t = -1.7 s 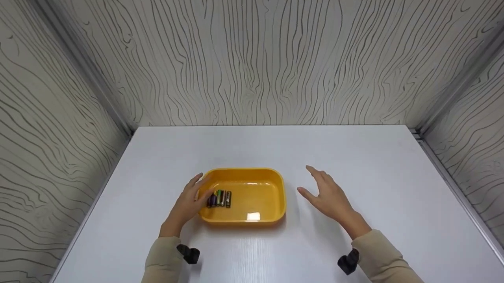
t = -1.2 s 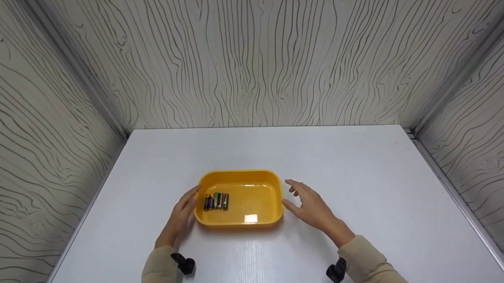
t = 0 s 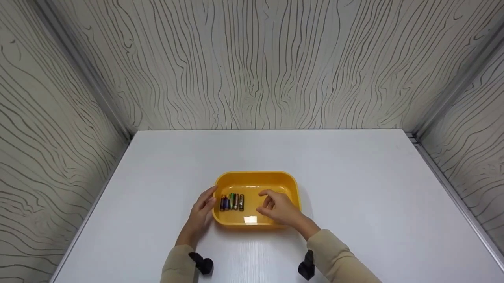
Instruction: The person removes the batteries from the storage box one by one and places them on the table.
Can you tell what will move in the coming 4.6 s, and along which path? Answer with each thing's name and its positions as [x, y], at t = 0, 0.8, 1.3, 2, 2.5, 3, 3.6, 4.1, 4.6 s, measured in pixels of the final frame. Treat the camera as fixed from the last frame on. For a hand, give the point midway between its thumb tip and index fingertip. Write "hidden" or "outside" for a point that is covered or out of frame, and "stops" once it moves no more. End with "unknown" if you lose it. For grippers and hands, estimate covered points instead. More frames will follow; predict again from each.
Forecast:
black and silver battery: [241, 202] [241, 202] [244, 203] [246, 205] [252, 208] [262, 208] [275, 203] [294, 198] [311, 198]
right hand: [263, 209] [251, 212] [249, 211] [249, 216] [256, 217] [267, 217] [278, 212] [296, 207] [313, 206]

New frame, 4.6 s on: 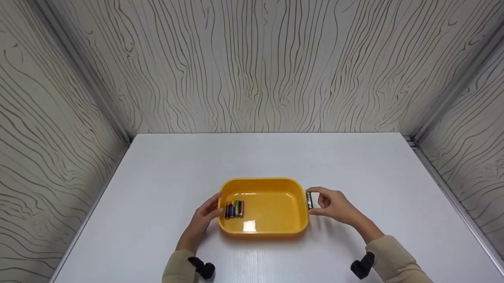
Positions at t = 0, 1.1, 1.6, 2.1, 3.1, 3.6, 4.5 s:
black and silver battery: [310, 200] [317, 210] stops
right hand: [312, 209] [320, 217] [321, 219] [320, 216] [294, 209] [275, 215] [255, 223]

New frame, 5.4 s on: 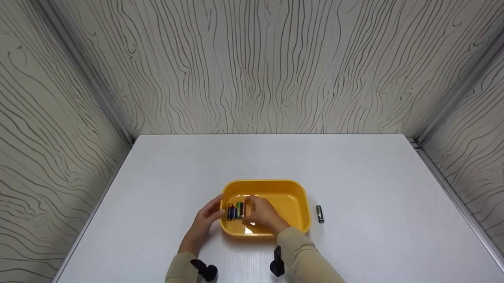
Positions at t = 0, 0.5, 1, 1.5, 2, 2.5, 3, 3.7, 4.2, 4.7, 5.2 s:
red battery: [243, 210] [243, 210] [245, 207] [247, 206] [254, 207] [265, 208] [279, 206] [304, 203] [321, 202] [327, 207] [329, 212]
right hand: [249, 217] [248, 218] [251, 216] [252, 215] [259, 218] [270, 217] [283, 215] [308, 210] [325, 212] [331, 216] [333, 220]

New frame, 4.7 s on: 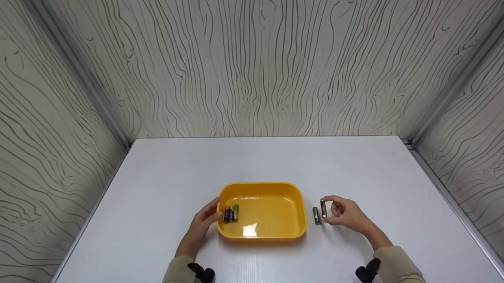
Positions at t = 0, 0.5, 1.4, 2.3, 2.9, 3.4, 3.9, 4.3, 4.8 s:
right hand: [328, 217] [329, 221] [328, 222] [319, 211] [302, 207] [285, 209] [270, 216] [261, 219] [251, 222]

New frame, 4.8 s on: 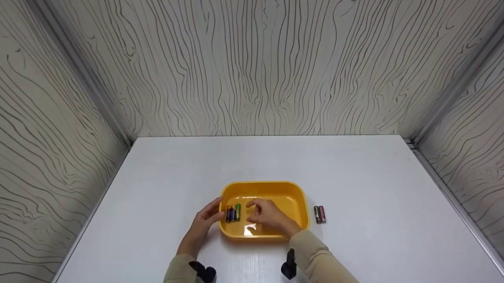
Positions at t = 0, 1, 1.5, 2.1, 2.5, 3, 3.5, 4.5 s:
green battery: [238, 212] [243, 212] [243, 212] [244, 212] [247, 211] [259, 210] [275, 206] [307, 204]
right hand: [253, 221] [250, 219] [249, 220] [250, 222] [252, 220] [263, 219] [279, 215] [310, 213]

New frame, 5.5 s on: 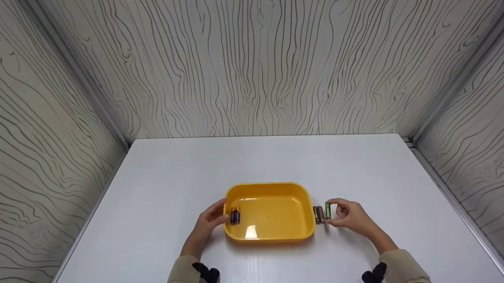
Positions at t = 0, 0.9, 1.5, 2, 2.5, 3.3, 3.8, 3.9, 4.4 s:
right hand: [332, 219] [332, 223] [330, 221] [328, 213] [312, 209] [286, 211] [272, 219] [269, 221] [259, 223]

